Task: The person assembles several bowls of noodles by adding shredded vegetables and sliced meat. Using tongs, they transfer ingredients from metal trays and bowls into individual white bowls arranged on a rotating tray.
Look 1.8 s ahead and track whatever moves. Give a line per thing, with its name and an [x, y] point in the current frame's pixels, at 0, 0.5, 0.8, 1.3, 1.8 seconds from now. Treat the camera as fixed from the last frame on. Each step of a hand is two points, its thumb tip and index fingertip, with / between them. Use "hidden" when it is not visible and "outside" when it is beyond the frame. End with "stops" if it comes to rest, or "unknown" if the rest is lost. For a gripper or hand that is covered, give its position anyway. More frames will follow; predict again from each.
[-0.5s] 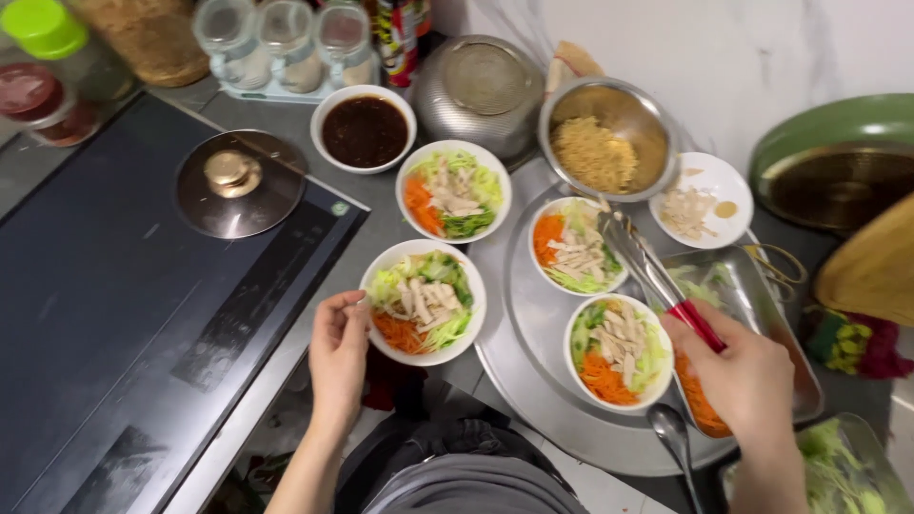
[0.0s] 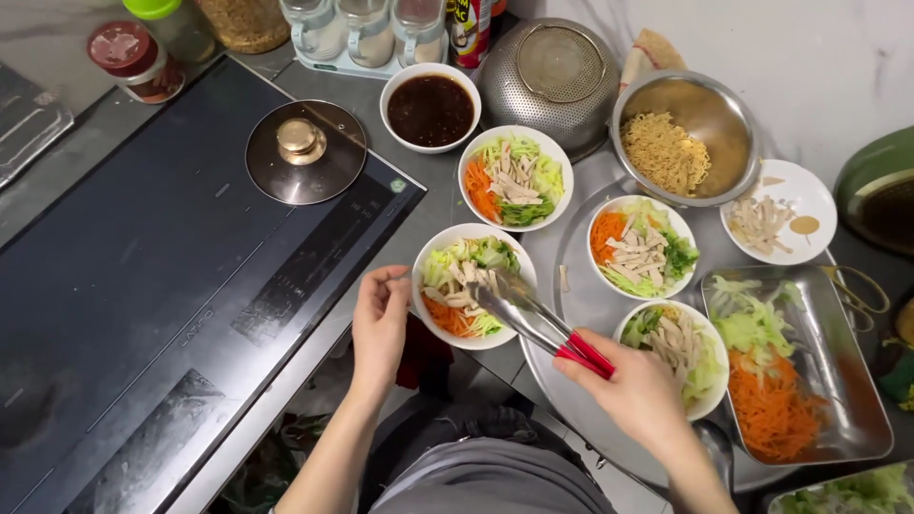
metal tongs with red handles: [543, 326] [609, 330] [605, 313] [696, 293] [516, 336]
left hand: [401, 281]/[407, 272] [442, 303]/[440, 294] [454, 302]/[450, 291] [437, 292]/[432, 279] [402, 288]/[400, 276]
right hand: [562, 360]/[576, 336] [617, 358]/[647, 340] [618, 345]/[632, 331] [704, 326]/[732, 315] [543, 367]/[546, 340]

